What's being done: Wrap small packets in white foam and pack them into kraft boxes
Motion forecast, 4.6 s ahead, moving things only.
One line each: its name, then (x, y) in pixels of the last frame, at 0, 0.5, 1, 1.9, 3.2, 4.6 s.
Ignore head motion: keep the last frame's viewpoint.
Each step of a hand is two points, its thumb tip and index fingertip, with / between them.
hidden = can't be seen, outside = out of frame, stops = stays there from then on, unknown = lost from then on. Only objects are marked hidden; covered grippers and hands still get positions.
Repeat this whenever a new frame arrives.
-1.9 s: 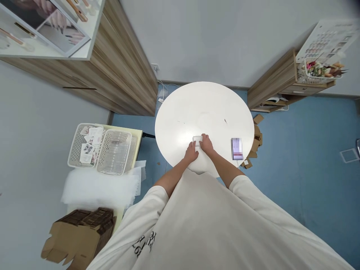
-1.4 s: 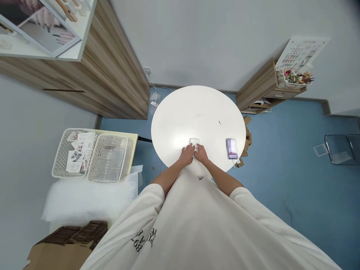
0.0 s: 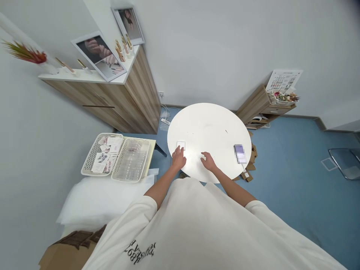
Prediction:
brown kraft folding box: (65, 257) (65, 257) (65, 257) (83, 259) (67, 262) (74, 231)
left hand: (184, 157)/(184, 147) (186, 184)/(183, 173) (156, 223)/(152, 211) outside outside outside
right hand: (202, 158)/(201, 153) (201, 177)/(196, 173) (171, 207)/(166, 203) outside/(97, 269) outside/(95, 266) (97, 249)/(79, 241)

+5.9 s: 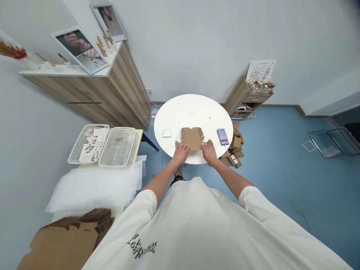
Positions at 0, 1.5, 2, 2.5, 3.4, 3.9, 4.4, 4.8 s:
brown kraft folding box: (192, 140) (190, 130) stops
left hand: (188, 151)/(190, 148) (187, 140)/(189, 138) (187, 141)/(189, 137) (187, 141)/(190, 133) (180, 140)/(182, 131) (180, 139)/(178, 131) (180, 139)/(182, 134) (186, 139)/(184, 132)
right hand: (205, 151)/(201, 145) (198, 138)/(197, 139) (198, 128)/(197, 127) (200, 128)/(198, 130) (192, 141)/(194, 131) stops

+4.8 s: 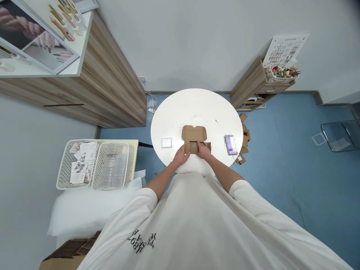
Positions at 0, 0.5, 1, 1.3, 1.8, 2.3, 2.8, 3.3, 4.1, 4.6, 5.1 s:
left hand: (189, 153)/(187, 143) (188, 154)/(189, 148) (186, 154)/(186, 151) (187, 154)/(187, 149) (187, 154)/(191, 142) stops
right hand: (197, 153)/(199, 139) (197, 153)/(199, 140) (197, 154)/(199, 140) (197, 154)/(199, 140) (201, 154)/(202, 143) (207, 154)/(209, 145) (204, 150)/(205, 145) (201, 154)/(198, 146) (202, 155)/(202, 152) (201, 155)/(200, 146) (202, 153)/(199, 142)

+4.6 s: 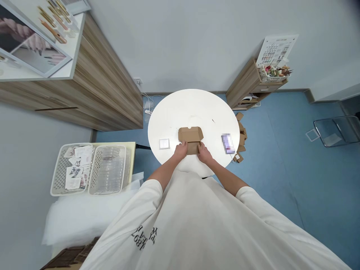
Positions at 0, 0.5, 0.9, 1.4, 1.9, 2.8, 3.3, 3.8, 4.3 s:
small white foam-wrapped packet: (164, 144) (164, 144) (164, 144) (165, 144) (184, 145) (191, 148) stops
left hand: (185, 155)/(188, 143) (185, 154)/(188, 143) (164, 145)/(159, 142) (165, 145)/(160, 143) (180, 146)/(178, 145) (190, 156)/(192, 153) (182, 145)/(183, 141) (187, 141)/(184, 138) (176, 131)/(181, 135)
right hand: (199, 155)/(198, 146) (200, 152)/(197, 142) (199, 153)/(197, 142) (200, 153)/(196, 142) (200, 152)/(197, 142) (200, 153)/(197, 142) (202, 143)/(204, 137) (199, 140)/(199, 138) (208, 132)/(201, 134)

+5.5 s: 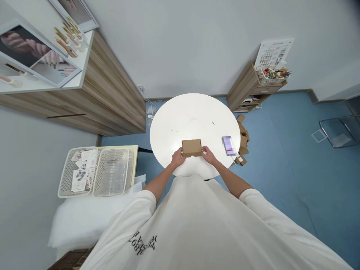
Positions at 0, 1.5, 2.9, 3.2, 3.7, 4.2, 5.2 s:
brown kraft folding box: (192, 148) (192, 142) (191, 146) (190, 151) (190, 152) (206, 145) (254, 141)
left hand: (185, 157)/(184, 148) (182, 144)/(185, 140) (183, 152)/(178, 141) (182, 158)/(178, 150) (183, 159)/(184, 155) (203, 154)/(204, 148) (259, 149)/(255, 140)
right hand: (201, 154)/(202, 148) (203, 142)/(200, 138) (199, 148)/(201, 142) (198, 156)/(200, 151) (196, 158)/(197, 155) (217, 152)/(217, 148) (273, 150)/(272, 145)

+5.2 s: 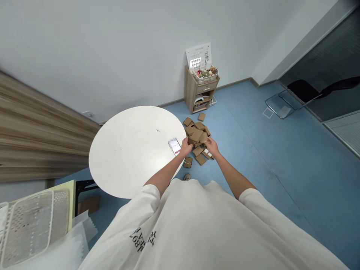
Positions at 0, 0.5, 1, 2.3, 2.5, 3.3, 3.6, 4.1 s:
left hand: (192, 145)/(189, 137) (186, 148)/(182, 140) (171, 156)/(166, 148) (88, 213)/(83, 206) (81, 219)/(77, 213) (34, 231)/(32, 220) (32, 229)/(27, 217) (32, 227)/(29, 216)
right hand: (205, 141)/(207, 137) (200, 146)/(200, 143) (184, 150)/(184, 146) (102, 194)/(103, 188) (94, 197)/(94, 193) (46, 208)/(45, 207) (36, 212)/(39, 211) (37, 212)/(41, 211)

